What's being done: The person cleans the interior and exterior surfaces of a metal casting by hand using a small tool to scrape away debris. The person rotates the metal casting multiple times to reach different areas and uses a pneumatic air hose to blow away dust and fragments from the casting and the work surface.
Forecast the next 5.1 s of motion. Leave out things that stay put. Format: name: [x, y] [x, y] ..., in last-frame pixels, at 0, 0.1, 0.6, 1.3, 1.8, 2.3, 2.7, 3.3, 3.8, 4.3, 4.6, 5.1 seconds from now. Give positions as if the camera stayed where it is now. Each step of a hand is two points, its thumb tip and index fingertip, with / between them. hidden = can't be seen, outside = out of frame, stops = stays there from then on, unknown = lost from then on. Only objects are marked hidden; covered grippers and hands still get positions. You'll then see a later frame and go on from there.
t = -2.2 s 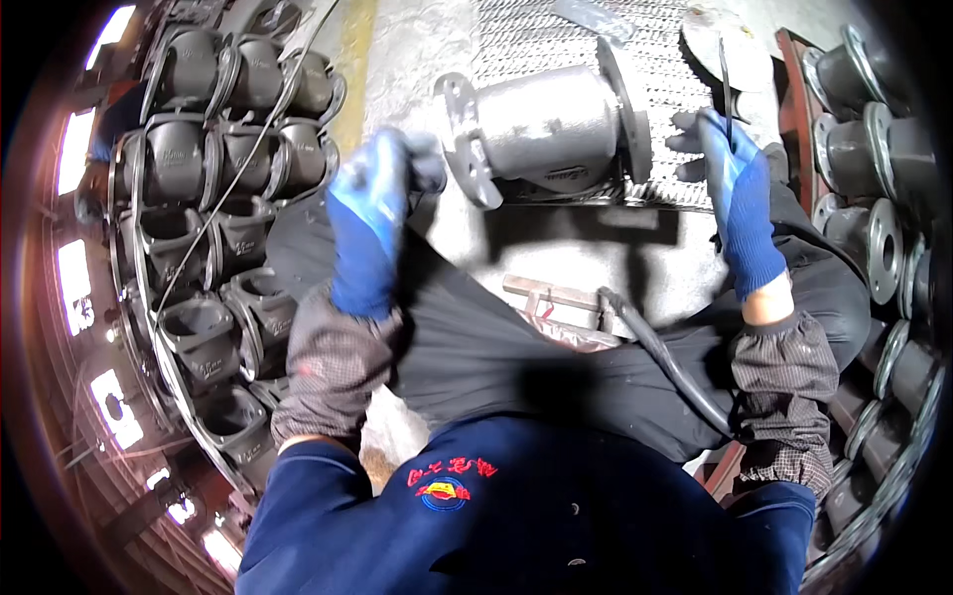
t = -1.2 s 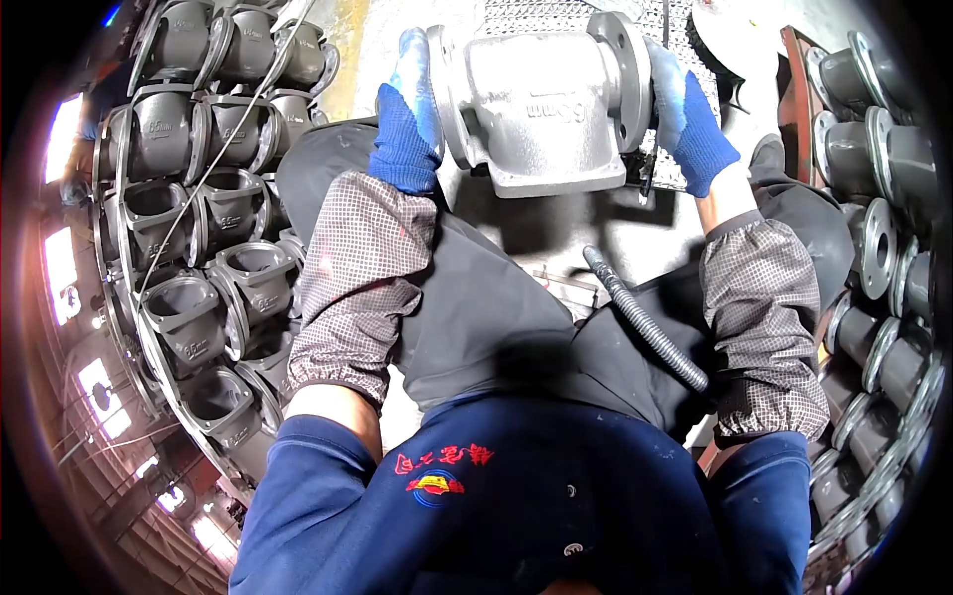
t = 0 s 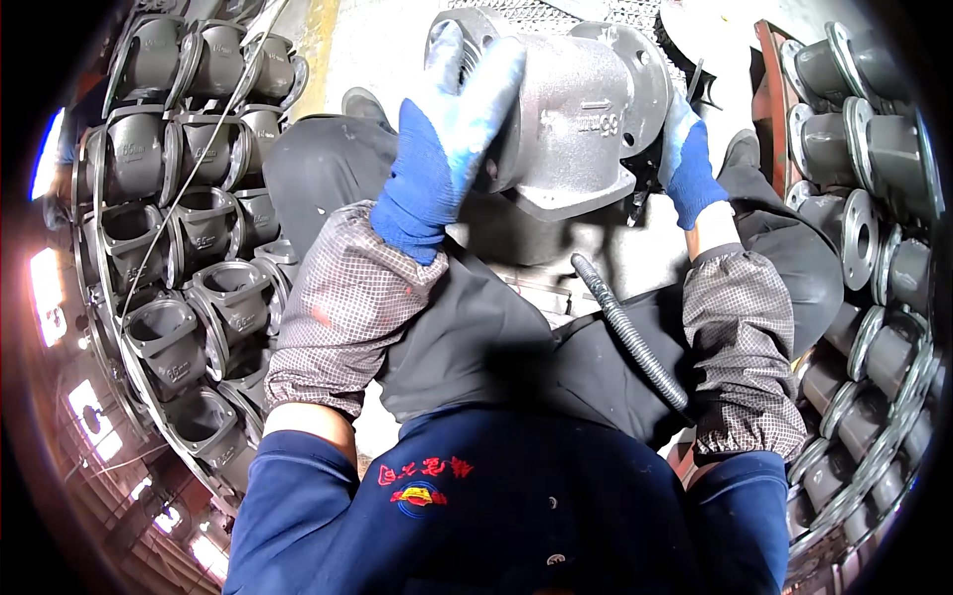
grey flanged metal valve casting: [558, 113] [561, 113] [580, 127] [577, 143] [580, 144] [577, 145] [584, 143] [596, 137] [588, 129] [565, 90] [546, 81] [545, 78]
thin metal scraper blade: [688, 95] [689, 91] [700, 111] [717, 147] [769, 193] [752, 213] [750, 210] [764, 212] [791, 127] [762, 181] [747, 159] [756, 163]
left hand: [496, 98]/[515, 40] [550, 89]/[491, 33] [599, 79]/[497, 21] [612, 64]/[557, 21] [630, 73]/[597, 33] [610, 75]/[571, 32] [642, 81]/[587, 23] [636, 83]/[558, 25] [620, 75]/[533, 20] [504, 5]/outside outside/[470, 4] outside
right hand: [671, 89]/[645, 88] [674, 94]/[645, 88] [745, 92]/[730, 80] [740, 164]/[727, 144] [748, 177]/[713, 139] [712, 182]/[714, 174] [731, 175]/[715, 158] [743, 173]/[724, 151] [784, 122]/[776, 90] [763, 132]/[750, 107] [747, 118]/[727, 93] [761, 122]/[744, 97]

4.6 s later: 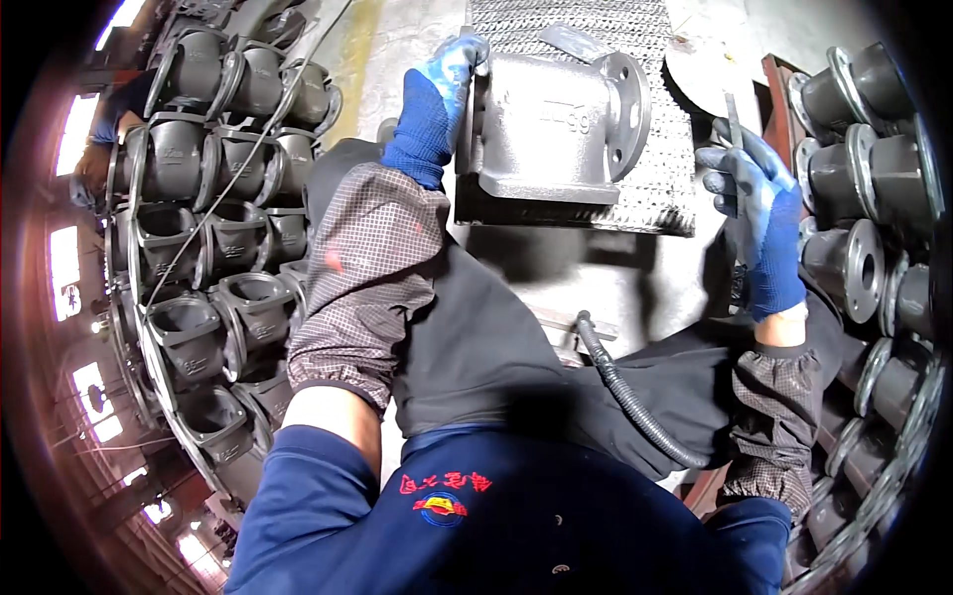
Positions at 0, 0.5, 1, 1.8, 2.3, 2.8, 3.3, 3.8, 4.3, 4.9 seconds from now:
grey flanged metal valve casting: [551, 126] [550, 123] [541, 124] [522, 150] stops
thin metal scraper blade: [739, 193] [747, 196] [741, 193] [624, 184] [624, 197] [621, 196] [623, 197] [623, 195] [623, 169] [650, 149]
left hand: [466, 44]/[483, 53] [465, 37]/[481, 47] [448, 54]/[468, 59] [417, 109]/[434, 112] [428, 110]/[445, 119] [427, 111]/[442, 116] [426, 109]/[442, 110] [435, 110]/[449, 115] [433, 106]/[443, 115] [528, 131]/[479, 72]
right hand: [737, 153]/[719, 129] [749, 155]/[734, 132] [748, 163]/[735, 136] [644, 204]/[618, 164] [628, 199]/[599, 166] [615, 198]/[588, 162] [626, 196]/[595, 163] [624, 192]/[589, 159] [630, 179]/[606, 142] [663, 170]/[642, 128]

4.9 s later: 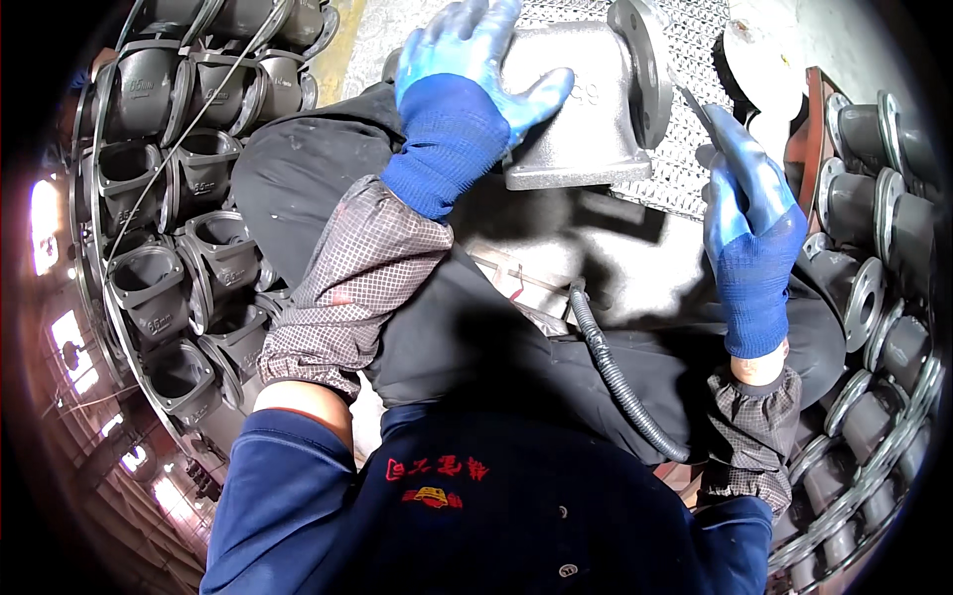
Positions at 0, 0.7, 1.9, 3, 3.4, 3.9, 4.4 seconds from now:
grey flanged metal valve casting: [572, 101] [568, 103] [566, 102] [569, 99] [556, 92] [556, 92] [541, 90]
thin metal scraper blade: [718, 141] [704, 184] [692, 183] [711, 159] [727, 131] [747, 119] [784, 126]
left hand: [575, 81]/[528, 1] [553, 77]/[516, 2] [526, 47]/[502, 5] [516, 54]/[510, 6] [606, 221]/[592, 125] [504, 176]/[497, 131] [439, 37]/[468, 44]
right hand: [725, 168]/[717, 118] [690, 184]/[670, 131] [679, 165]/[651, 124] [705, 161]/[691, 115] [734, 143]/[727, 99] [750, 139]/[748, 90] [775, 133]/[777, 87]

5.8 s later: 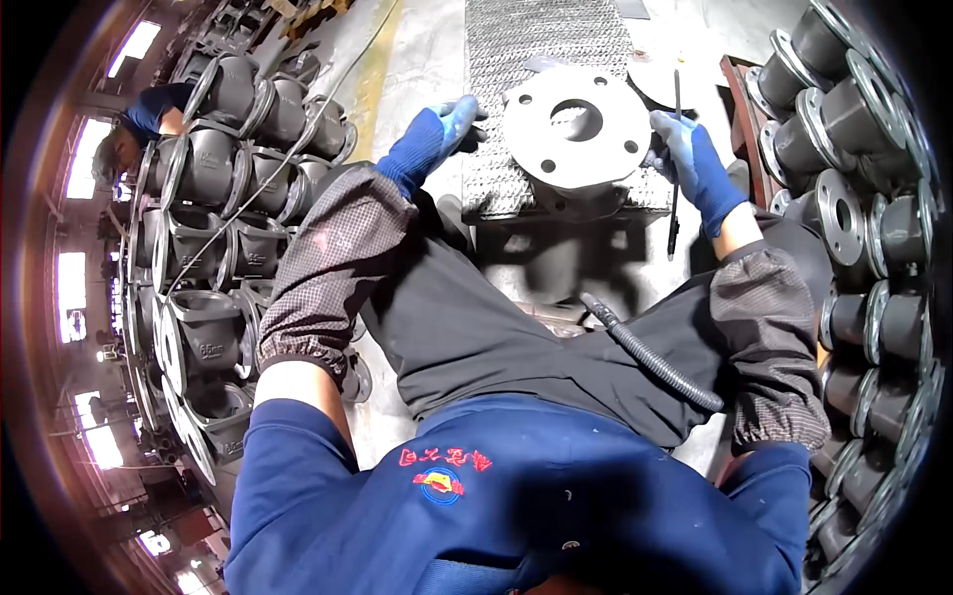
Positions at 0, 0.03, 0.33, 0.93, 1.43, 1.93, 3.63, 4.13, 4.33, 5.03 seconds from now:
grey flanged metal valve casting: [576, 137] [580, 138] [581, 145] [512, 170] [573, 184] [585, 147] [862, 201] hidden hidden hidden
thin metal scraper blade: [676, 156] [680, 157] [669, 136] [568, 93] [670, 121] [664, 168] [881, 265] [675, 155] [607, 102] [390, 82]
long grey cable: [271, 178] [271, 178] [271, 178] [271, 178] [271, 178] [271, 178] [271, 178] [271, 178] [271, 178] [175, 283]
left hand: [477, 102]/[481, 114] [484, 102]/[491, 122] [522, 93]/[530, 111] [450, 132]/[478, 132] [523, 138]/[522, 155] [556, 60]/[565, 81] [817, 174]/[797, 183] [651, 204]/[648, 227] [583, 172]/[572, 174] [173, 319]/[167, 325]
right hand: [660, 108]/[654, 126] [663, 108]/[657, 127] [643, 92]/[648, 122] [536, 105]/[530, 99] [641, 123]/[632, 125] [658, 114]/[641, 111] [894, 224]/[892, 218] [694, 64]/[666, 64] [594, 58]/[560, 69] [338, 63]/[343, 86]

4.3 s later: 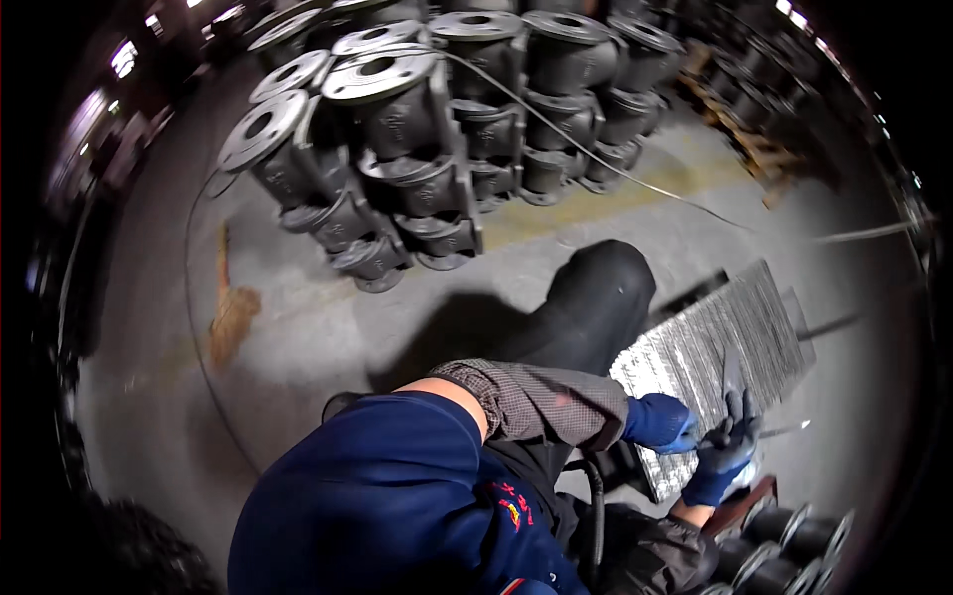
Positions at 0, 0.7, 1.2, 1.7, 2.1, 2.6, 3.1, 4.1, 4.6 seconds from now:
thin metal scraper blade: [737, 437] [752, 321] [646, 233] [608, 177] [526, 140] [408, 149] [331, 113] outside [578, 66]
long grey cable: [521, 101] [485, 63] [481, 67] [438, 43] [442, 40] [376, 98] [364, 103] [495, 10] [599, 131]
left hand: [688, 444]/[681, 434] [427, 61]/[411, 50] [358, 72]/[352, 74] [248, 58]/[248, 63] [279, 63]/[285, 62] [269, 88]/[268, 92] [243, 93]/[249, 90] [328, 47]/[324, 50] [312, 56]/[300, 66]
right hand: [762, 415]/[746, 389] [768, 282]/[735, 262] [646, 196]/[606, 196] [583, 149]/[557, 147] [508, 78]/[501, 82] [380, 115]/[371, 116] [322, 128]/[329, 105] outside [553, 58]/[545, 54]

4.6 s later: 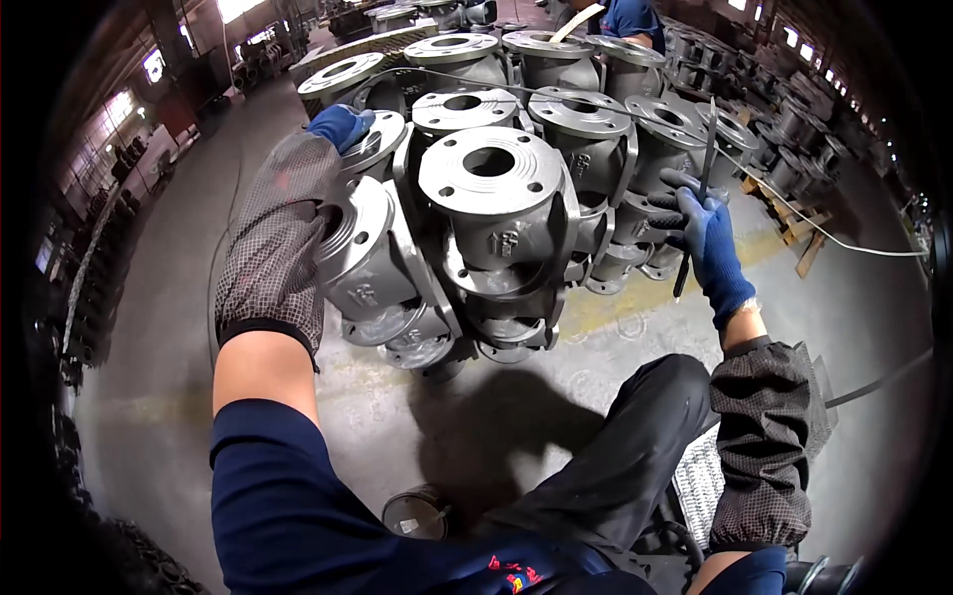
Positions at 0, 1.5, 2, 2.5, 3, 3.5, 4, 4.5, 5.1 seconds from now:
grey flanged metal valve casting: [494, 201] [653, 276] [747, 373] [756, 403] [747, 428] [733, 438] [744, 489] [738, 511] [741, 481]
thin metal scraper blade: [700, 193] [715, 302] [764, 390] [786, 444] [777, 465] [771, 519] [765, 524] [773, 540] [784, 517]
left hand: [372, 112]/[355, 121] [659, 218]/[650, 215] [744, 334]/[743, 333] [763, 346]/[755, 349] [763, 378]/[750, 380] [755, 392]/[739, 396] [779, 464]/[762, 462] [757, 487]/[746, 473] [735, 425]/[740, 416]
right hand: [678, 182]/[663, 169] [701, 302]/[694, 292] [785, 400]/[783, 395] [784, 419]/[778, 416] [777, 452]/[770, 446] [779, 502]/[769, 493] [773, 505]/[759, 503] [773, 528]/[770, 519] [791, 501]/[783, 491]

